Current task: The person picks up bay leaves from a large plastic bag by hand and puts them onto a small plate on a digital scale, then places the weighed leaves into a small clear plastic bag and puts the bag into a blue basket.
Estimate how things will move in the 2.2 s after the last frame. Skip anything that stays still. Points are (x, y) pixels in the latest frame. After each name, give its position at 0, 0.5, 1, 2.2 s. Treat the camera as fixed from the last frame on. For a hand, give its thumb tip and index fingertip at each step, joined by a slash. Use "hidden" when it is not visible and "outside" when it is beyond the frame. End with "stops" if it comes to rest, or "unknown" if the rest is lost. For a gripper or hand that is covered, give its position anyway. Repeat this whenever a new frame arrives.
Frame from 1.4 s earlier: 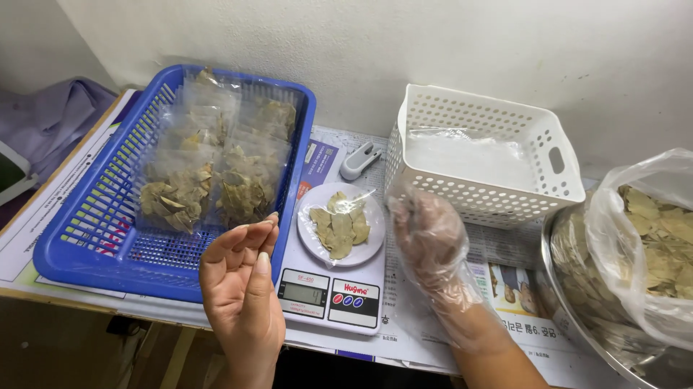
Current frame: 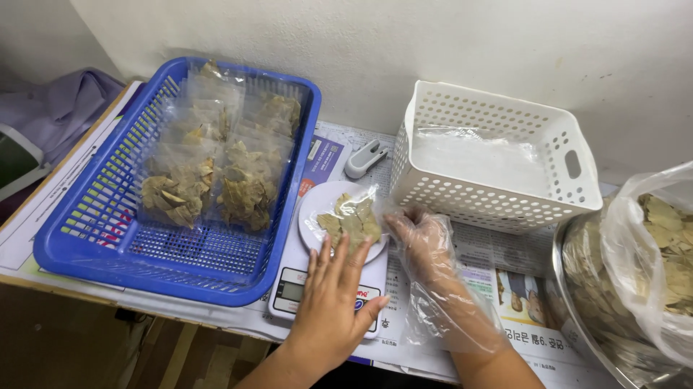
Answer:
small clear bag of bay leaves: (351, 220) (344, 198) (240, 202) (275, 206)
left hand: (386, 298)/(366, 239) (257, 307)/(255, 263) (201, 247)/(206, 241) (473, 168)/(478, 169)
right hand: (385, 217)/(388, 206) (408, 180)/(427, 193) (250, 197)/(266, 192) (502, 269)/(511, 265)

